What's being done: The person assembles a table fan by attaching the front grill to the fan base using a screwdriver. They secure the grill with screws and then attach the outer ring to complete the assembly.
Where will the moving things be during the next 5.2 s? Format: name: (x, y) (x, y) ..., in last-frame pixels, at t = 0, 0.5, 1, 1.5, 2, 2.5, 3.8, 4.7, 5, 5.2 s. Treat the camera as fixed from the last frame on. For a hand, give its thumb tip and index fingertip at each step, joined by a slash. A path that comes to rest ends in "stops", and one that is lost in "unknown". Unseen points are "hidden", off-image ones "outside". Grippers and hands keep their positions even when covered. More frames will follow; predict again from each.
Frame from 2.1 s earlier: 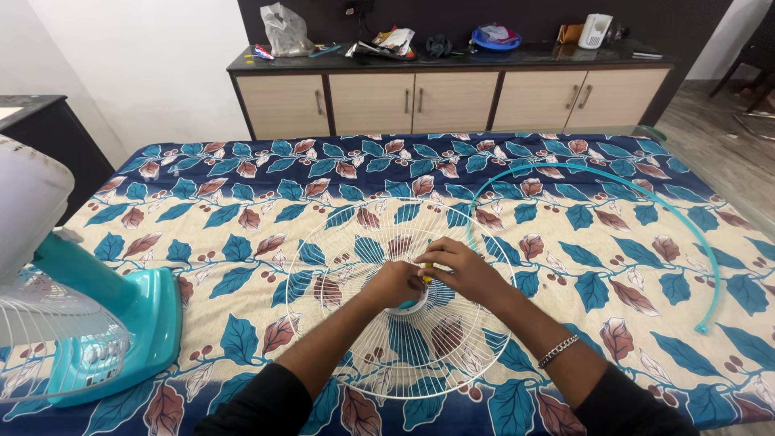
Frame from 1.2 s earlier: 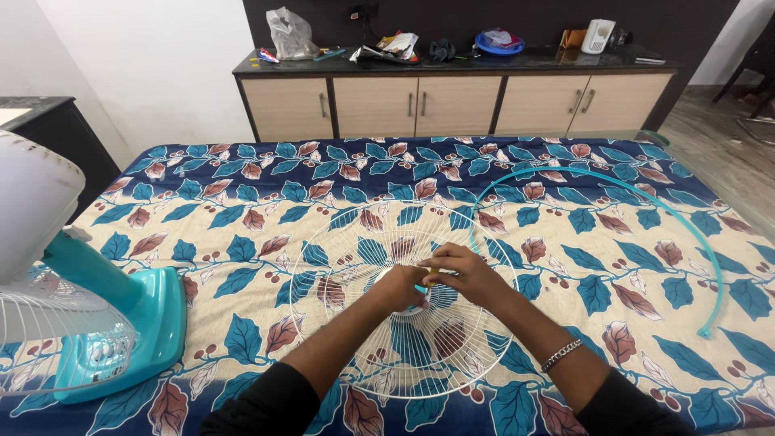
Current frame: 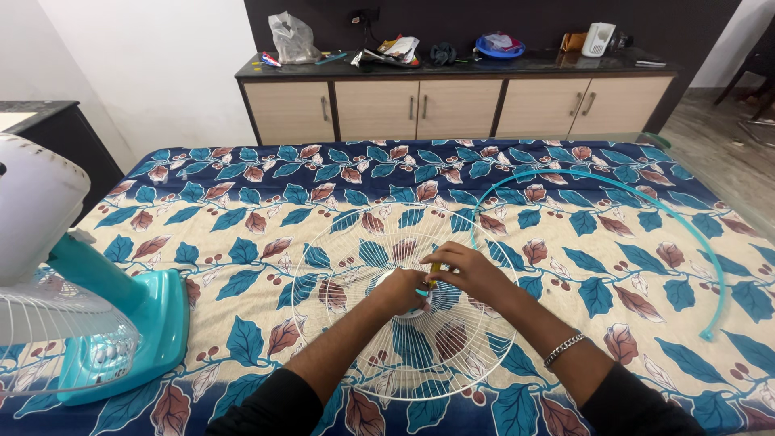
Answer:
yellow screwdriver: (432, 279) (429, 280) (429, 277) (432, 280) (433, 272) (441, 261) (561, 268) (413, 260) (399, 271) (397, 268)
left hand: (428, 312)/(430, 286) (429, 312)/(433, 288) (430, 313)/(434, 289) (431, 312)/(435, 287) (432, 313)/(435, 288) (431, 311)/(436, 288) (301, 265)/(306, 258) (333, 266)/(322, 243) (388, 301)/(388, 269) (390, 299)/(391, 269)
right hand: (433, 280)/(424, 263) (434, 269)/(418, 260) (433, 274)/(416, 259) (435, 275)/(427, 264) (429, 268)/(428, 257) (443, 253)/(446, 240) (546, 281)/(548, 272) (407, 273)/(403, 265) (402, 279)/(398, 274) (405, 275)/(400, 273)

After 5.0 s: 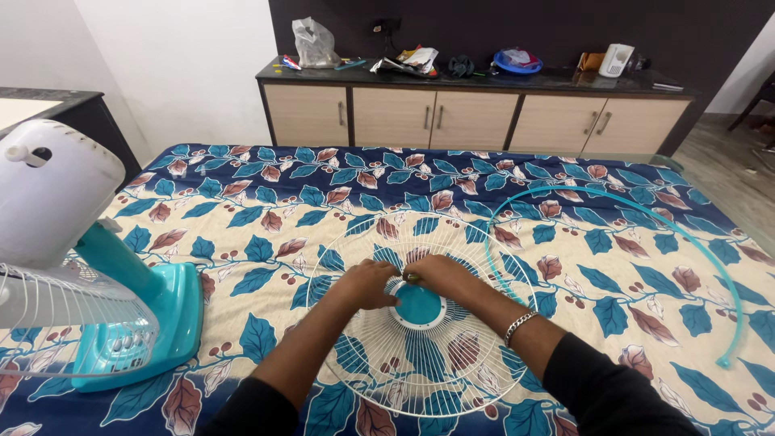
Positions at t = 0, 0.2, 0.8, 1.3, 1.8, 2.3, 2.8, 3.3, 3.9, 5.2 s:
yellow screwdriver: (409, 276) (407, 273) (406, 276) (408, 275) (409, 274) (411, 273) (429, 247) (424, 255) (409, 256) (407, 266)
left hand: (396, 306)/(398, 274) (398, 303)/(401, 274) (399, 306)/(401, 280) (396, 309)/(403, 282) (398, 310)/(400, 280) (398, 310)/(398, 279) (402, 291)/(405, 273) stops
right hand: (412, 285)/(407, 279) (414, 280)/(409, 278) (414, 280)/(409, 277) (415, 282)/(406, 277) (412, 283)/(406, 277) (417, 284)/(408, 278) (414, 250)/(411, 245) (416, 267)/(417, 258) (405, 266)/(412, 259) (402, 259)/(389, 246)

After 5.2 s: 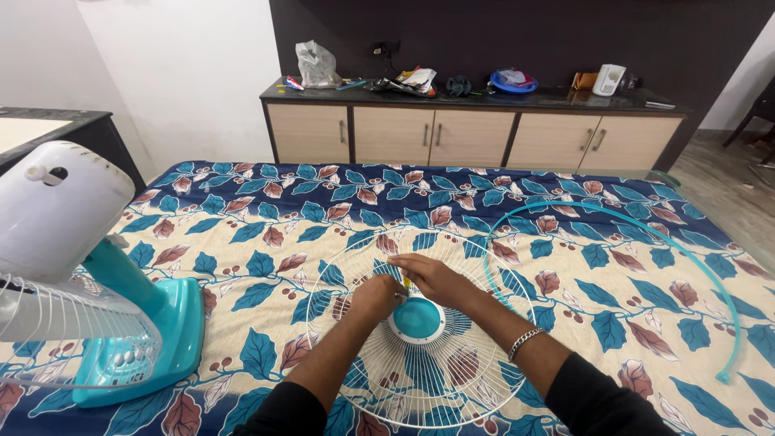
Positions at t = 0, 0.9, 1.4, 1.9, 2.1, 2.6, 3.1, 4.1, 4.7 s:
right hand: (402, 276)/(389, 262) (406, 277)/(393, 267) (404, 278)/(394, 266) (406, 274)/(393, 265) (406, 278)/(400, 269) (410, 277)/(398, 263) (407, 277)/(391, 264) (411, 275)/(403, 266) (404, 278)/(404, 270)

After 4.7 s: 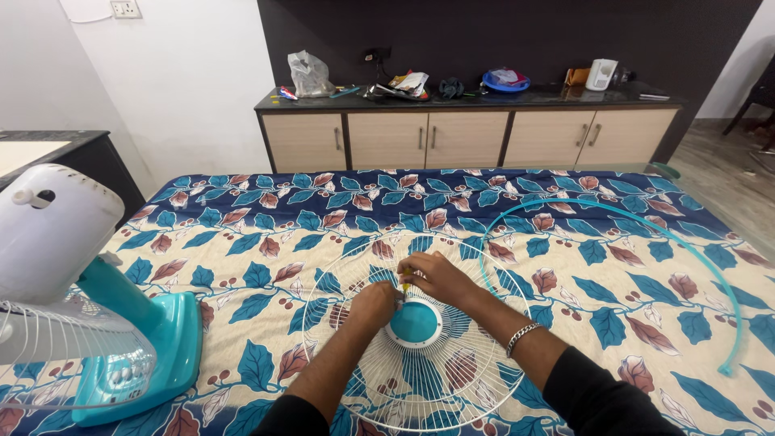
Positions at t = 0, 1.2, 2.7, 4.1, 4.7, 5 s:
white wire fan grill with teal hub: (414, 322) (410, 326) (398, 246) stops
yellow screwdriver: (406, 285) (602, 294) (623, 323) (602, 314) stops
teal plastic outer ring: (636, 218) (636, 218) (636, 218) (489, 194) (466, 186) (462, 185)
left hand: (400, 306)/(405, 300) (325, 275)/(301, 264) (347, 275)/(336, 276) (404, 317)/(411, 297) (343, 309)/(356, 296) (365, 334)/(365, 315)
right hand: (402, 282)/(402, 275) (605, 300)/(619, 297) (562, 294)/(563, 301) (409, 322)/(414, 316) (591, 284)/(612, 283) (603, 291)/(613, 293)

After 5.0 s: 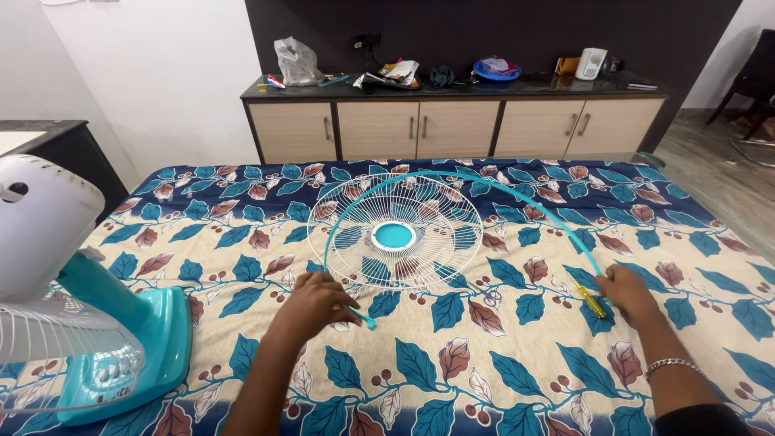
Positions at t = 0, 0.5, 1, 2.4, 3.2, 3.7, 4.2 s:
teal plastic outer ring: (454, 174) (409, 149) (383, 164) (380, 173) stops
left hand: (358, 325)/(357, 306) (400, 338)/(390, 321) (410, 340)/(406, 325) (407, 333)/(407, 313) (399, 319)/(390, 310) (397, 321)/(390, 309) (391, 318)/(393, 298)
right hand: (592, 279)/(602, 280) (480, 271)/(474, 266) (421, 319)/(431, 318) (425, 327)/(423, 322) (415, 305)/(414, 305) (411, 308)/(410, 308) (407, 311)/(407, 308)

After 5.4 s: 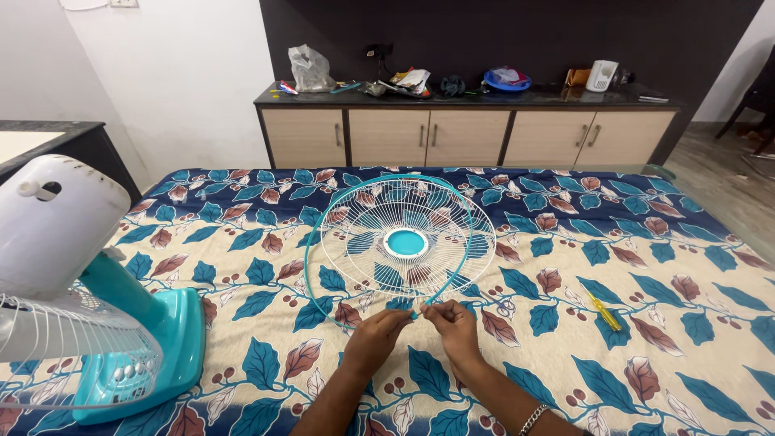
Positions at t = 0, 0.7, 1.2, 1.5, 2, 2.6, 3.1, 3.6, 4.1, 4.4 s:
teal plastic outer ring: (394, 177) (380, 143) (394, 167) (389, 160) (388, 178) stops
right hand: (427, 309)/(430, 312) (419, 320)/(420, 314) (413, 329)/(412, 320) (426, 330)/(422, 319) (572, 312)/(576, 299) (564, 299)/(565, 302) (429, 306)/(428, 302) (419, 311)/(416, 308) (420, 317)/(412, 317) (418, 316)/(409, 313)

